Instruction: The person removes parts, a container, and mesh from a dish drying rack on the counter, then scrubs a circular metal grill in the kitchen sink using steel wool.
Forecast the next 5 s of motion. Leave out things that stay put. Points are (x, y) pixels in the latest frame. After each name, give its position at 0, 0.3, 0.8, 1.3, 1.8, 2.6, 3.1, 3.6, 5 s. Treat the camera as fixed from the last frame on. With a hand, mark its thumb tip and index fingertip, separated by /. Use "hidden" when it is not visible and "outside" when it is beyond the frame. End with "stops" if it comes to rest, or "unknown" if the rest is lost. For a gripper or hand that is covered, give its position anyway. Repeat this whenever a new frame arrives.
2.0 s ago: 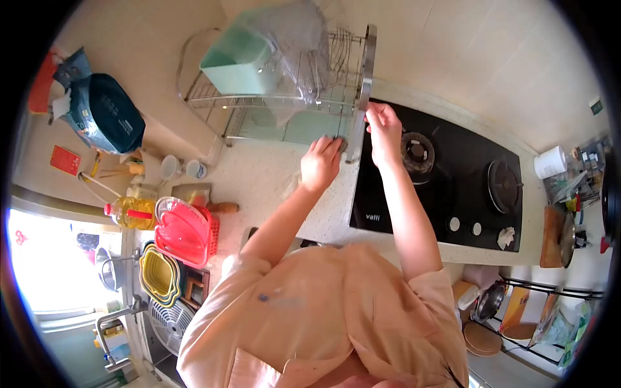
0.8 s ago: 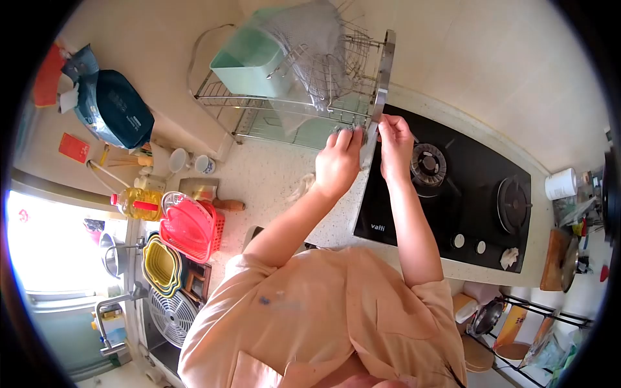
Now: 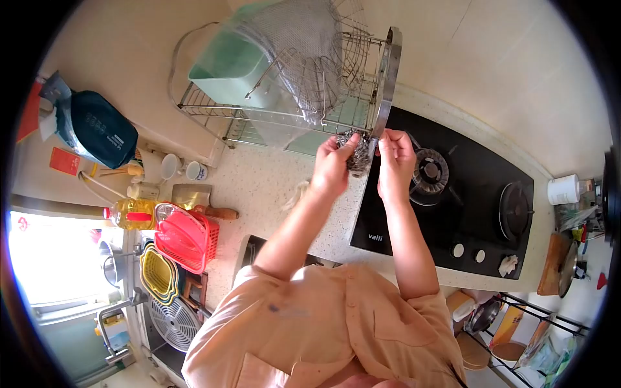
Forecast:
steel wool scrubber: (355, 152) (351, 155) (336, 154) (245, 163) stops
crumpled white wipe: (296, 196) (296, 196) (296, 196) (302, 193) (363, 144) (388, 163) (366, 183) (364, 180) (344, 173)
left hand: (355, 136)/(359, 134) (346, 142)/(350, 140) (338, 143)/(340, 141) (310, 211)/(312, 192) (352, 148)/(359, 132) (371, 164)/(382, 159) (354, 183)/(364, 181) (354, 182)/(362, 178) (247, 164)/(245, 152)
right hand: (381, 134)/(379, 134) (381, 137)/(380, 137) (380, 136)/(380, 135) (369, 187)/(366, 185) (386, 212)/(385, 208) (387, 219)/(383, 217) (404, 233)/(402, 230) (395, 229)/(392, 225) (347, 181)/(345, 173)

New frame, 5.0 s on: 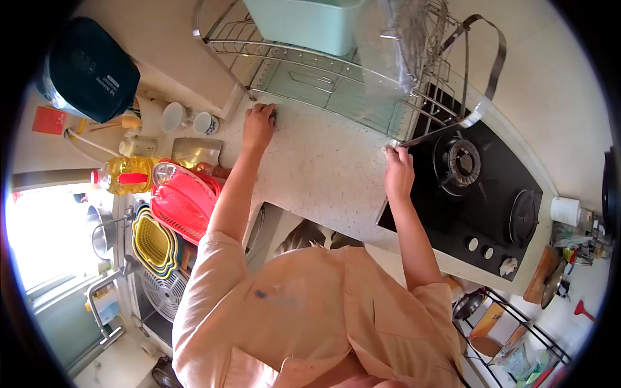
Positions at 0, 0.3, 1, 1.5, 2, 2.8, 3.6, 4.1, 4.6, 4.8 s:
chrome two-tier dish rack: (344, 70) (344, 70) (343, 66) (333, 54) (341, 58) stops
steel wool scrubber: (269, 115) (246, 111) (246, 120) stops
crumpled white wipe: (390, 148) (332, 163) (322, 164) (322, 164) (325, 157) (338, 168) stops
hooked wire holder: (312, 81) (312, 81) (312, 81) (312, 81) (312, 81) (341, 90) (497, 178) (478, 101) (473, 97) (467, 96)
left hand: (272, 120)/(271, 106) (250, 116)/(247, 102) (228, 65)/(222, 51) (195, 31)/(203, 22) (188, 53)/(189, 51) (342, 121)/(341, 109) (464, 224)/(481, 185) (376, 190)/(376, 168) (353, 173)/(354, 155) (322, 141)/(324, 121)
right hand: (389, 157)/(388, 149) (335, 176)/(330, 169) (418, 153)/(420, 147) (382, 155)/(387, 143) (330, 167)/(324, 153) (363, 208)/(366, 194) (521, 177)/(514, 159) (494, 75)/(486, 75) (493, 68)/(481, 69) (485, 76)/(475, 72)

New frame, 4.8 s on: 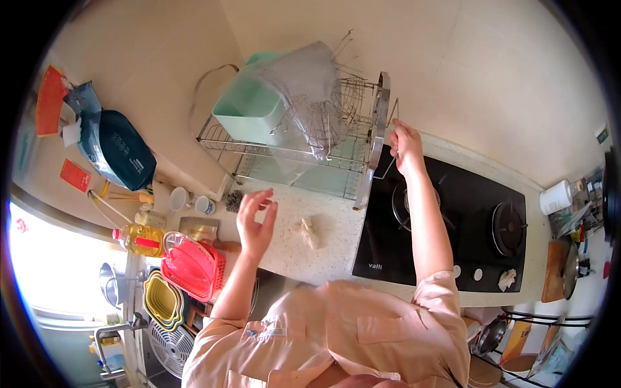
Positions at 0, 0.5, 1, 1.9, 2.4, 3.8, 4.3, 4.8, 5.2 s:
mint green plastic container: (252, 105) (252, 105) (259, 99) (265, 93) (226, 98) stops
gray mesh cloths in clear bag: (306, 97) (306, 97) (301, 84) (293, 79) (293, 80) (297, 76) (264, 101) (260, 91) (281, 83)
curved wire plate insert: (340, 102) (340, 102) (340, 102) (340, 102) (340, 102) (342, 90) (303, 99) (297, 92) (314, 92)
left hand: (273, 205)/(270, 192) (233, 137)/(215, 112) (251, 128)/(238, 114) (261, 124)/(248, 112) (279, 134)/(271, 87) (285, 144)/(280, 86) (216, 124)/(218, 100) (289, 135)/(292, 112) (285, 111)/(282, 91)
right hand: (395, 121)/(388, 122) (333, 124)/(357, 84) (303, 130)/(306, 99) (305, 131)/(309, 105) (297, 128)/(302, 101) (290, 135)/(313, 99) (306, 77)/(321, 60) (265, 147)/(279, 122) (290, 129)/(294, 115)

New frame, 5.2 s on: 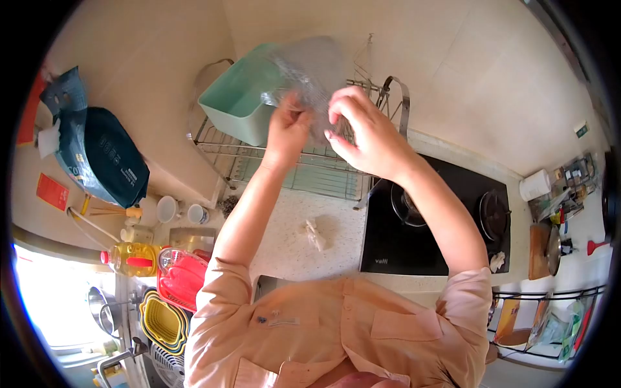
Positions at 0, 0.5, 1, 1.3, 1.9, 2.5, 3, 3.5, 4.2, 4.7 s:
gray mesh cloths in clear bag: (309, 82) (281, 88) (282, 103) (281, 102) (274, 99) (257, 108) (271, 79) (274, 107) (313, 89) (314, 88)
curved wire plate insert: (357, 97) (363, 94) (368, 96) (373, 97) (373, 98) (357, 91) (347, 90) (328, 118) (347, 109) (346, 108)
left hand: (310, 112)/(303, 90) (276, 136)/(261, 113) (273, 156)/(255, 135) (266, 153)/(254, 129) (268, 149)/(253, 126) (256, 165)/(247, 150) (276, 119)/(278, 98) (321, 181)/(301, 141) (338, 134)/(333, 127) (337, 142)/(333, 135)
right hand: (330, 134)/(339, 120) (311, 129)/(312, 113) (313, 145)/(316, 135) (316, 137)/(319, 131) (309, 121)/(315, 115) (317, 139)/(320, 141) (324, 135)/(324, 137) (317, 147)/(322, 135) (353, 67)/(363, 57) (350, 66)/(358, 62)

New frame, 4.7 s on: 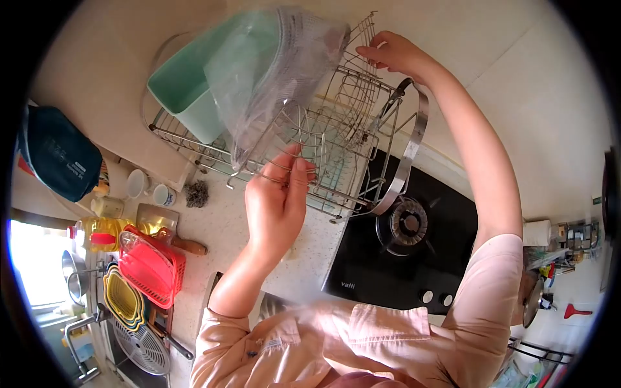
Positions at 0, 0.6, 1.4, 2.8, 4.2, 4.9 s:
gray mesh cloths in clear bag: (275, 82) (290, 86) (289, 80) (298, 82) (315, 96) (320, 78)
curved wire plate insert: (335, 112) (343, 115) (337, 123) (343, 116) (375, 106) (366, 132)
left hand: (304, 164)/(303, 151) (318, 161)/(321, 144) (315, 182)/(315, 172) (327, 175)/(323, 166) (338, 175)/(329, 142) (326, 118)/(334, 90)
right hand: (357, 53)/(370, 51) (367, 49)/(376, 49) (365, 46)/(376, 46) (371, 47)/(382, 43) (383, 43)/(384, 43) (335, 77)/(346, 77)

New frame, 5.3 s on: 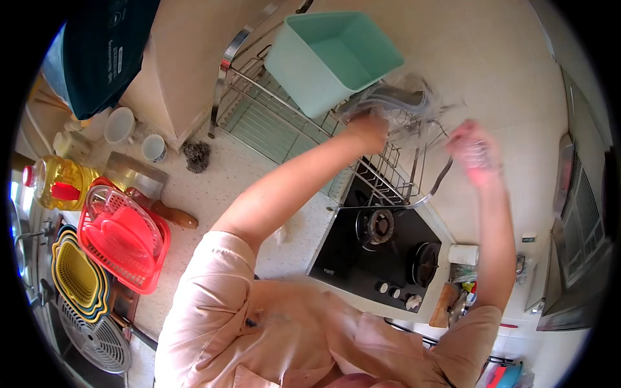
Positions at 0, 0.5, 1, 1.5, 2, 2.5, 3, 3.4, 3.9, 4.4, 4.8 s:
chrome two-tier dish rack: (318, 131) (318, 131) (318, 131) (318, 131) (318, 131) (318, 131) (318, 131) (326, 126) stops
mint green plastic container: (330, 61) (330, 61) (330, 61) (336, 64) (379, 103) (387, 107) (416, 109) stops
gray mesh cloths in clear bag: (393, 105) (392, 105) (425, 195) stops
curved wire plate insert: (451, 136) (493, 157) (508, 189) hidden (371, 2) (326, 27) (374, 40) (374, 40) (374, 40) (379, 36) (389, 43)
left hand: (372, 139)/(380, 128) (397, 164)/(407, 155) (476, 249)/(517, 217) outside (279, 33)/(284, 21) (261, 56)/(261, 44) (280, 73)/(245, 30) (287, 56)/(247, 22) (305, 46)/(278, 17) (297, 30)/(288, 27) (311, 52)/(288, 44)
right hand: (469, 133)/(465, 124) (520, 167)/(519, 153) (534, 202)/(528, 174) (362, 67)/(373, 41) (393, 158)/(399, 134) (395, 162)/(402, 140) (469, 173)/(487, 161) (436, 176)/(435, 165) (432, 164)/(434, 152) stops

